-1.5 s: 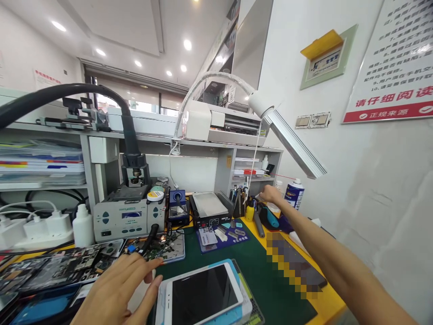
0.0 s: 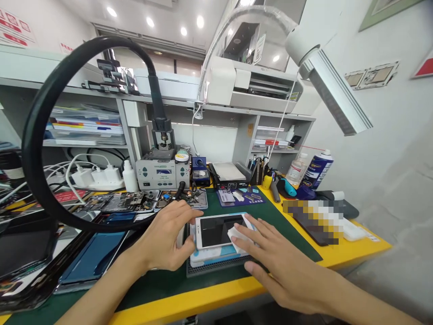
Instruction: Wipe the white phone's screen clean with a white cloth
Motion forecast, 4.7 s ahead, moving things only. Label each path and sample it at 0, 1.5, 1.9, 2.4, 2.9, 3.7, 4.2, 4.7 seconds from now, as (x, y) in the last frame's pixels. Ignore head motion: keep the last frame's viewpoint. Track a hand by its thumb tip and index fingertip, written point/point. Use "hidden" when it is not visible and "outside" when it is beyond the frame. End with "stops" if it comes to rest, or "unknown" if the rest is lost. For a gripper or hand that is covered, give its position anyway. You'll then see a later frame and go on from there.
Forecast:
small white cloth: (237, 237) (247, 216) (239, 218) (200, 218) (209, 240) (200, 228) (209, 233) (219, 239)
left hand: (189, 236)/(202, 221) (198, 244)/(202, 215) (199, 244)/(203, 215) (194, 249)/(203, 209) (199, 250)/(204, 211) (194, 252)/(203, 212) unknown
right hand: (251, 266)/(232, 240) (243, 242)/(242, 214) (235, 250)/(235, 218) (195, 255)/(194, 221) (215, 284)/(203, 241) (194, 252)/(186, 236) unknown

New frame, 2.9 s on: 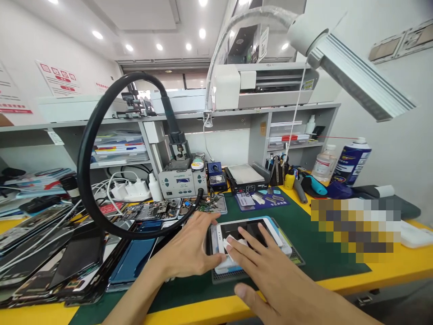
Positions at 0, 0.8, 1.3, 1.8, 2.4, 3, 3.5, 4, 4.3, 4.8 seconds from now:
small white cloth: (230, 247) (221, 234) (231, 240) (241, 246) (276, 235) (299, 231) (325, 311) (315, 309) (315, 307) (303, 297)
right hand: (241, 293)/(224, 249) (217, 258)/(209, 243) unknown

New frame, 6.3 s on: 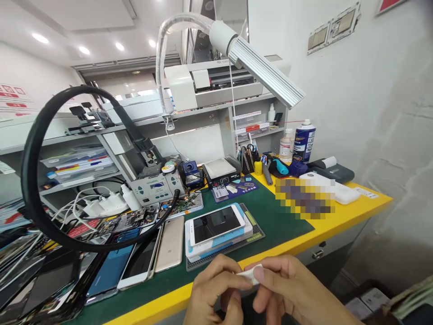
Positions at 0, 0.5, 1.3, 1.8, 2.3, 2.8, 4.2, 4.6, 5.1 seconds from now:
small white cloth: (250, 274) (227, 219) (255, 199) (223, 226) (250, 202) (234, 220) (230, 202) (218, 225) (226, 207)
left hand: (236, 292)/(254, 291) (201, 245)/(200, 217) (197, 242)/(196, 216) stops
right hand: (254, 263)/(245, 283) (235, 230)/(223, 221) (260, 195)/(257, 196) (239, 237)/(225, 231) (256, 202)/(252, 200) (249, 228)/(235, 221) (238, 204)/(233, 205) (234, 234)/(223, 236) (239, 216)/(231, 218)

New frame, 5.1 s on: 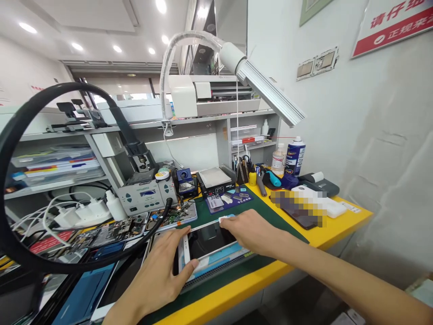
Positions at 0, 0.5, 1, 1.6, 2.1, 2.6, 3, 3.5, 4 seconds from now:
small white cloth: (223, 219) (231, 219) (240, 231) (218, 242) (199, 237) (227, 218) (204, 224) (184, 234) (185, 257)
left hand: (191, 259)/(190, 230) (190, 259)/(188, 228) (186, 261)/(186, 227) (183, 263)/(185, 229) (184, 263)/(186, 229) (183, 261)/(185, 229) (183, 262)/(184, 227) (183, 265)/(182, 224) (178, 269)/(184, 231)
right hand: (237, 229)/(228, 231) (241, 225)/(232, 224) (255, 241)/(238, 236) (233, 262)/(214, 249) (216, 254)/(203, 251) (241, 225)/(233, 226) (216, 234)/(209, 235) (200, 241)/(192, 244) (208, 265)/(196, 272)

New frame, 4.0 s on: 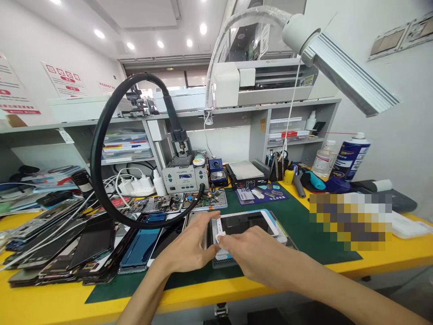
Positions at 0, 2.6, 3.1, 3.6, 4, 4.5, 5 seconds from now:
small white cloth: (221, 237) hidden hidden (293, 272) (273, 227) (266, 216) (264, 213)

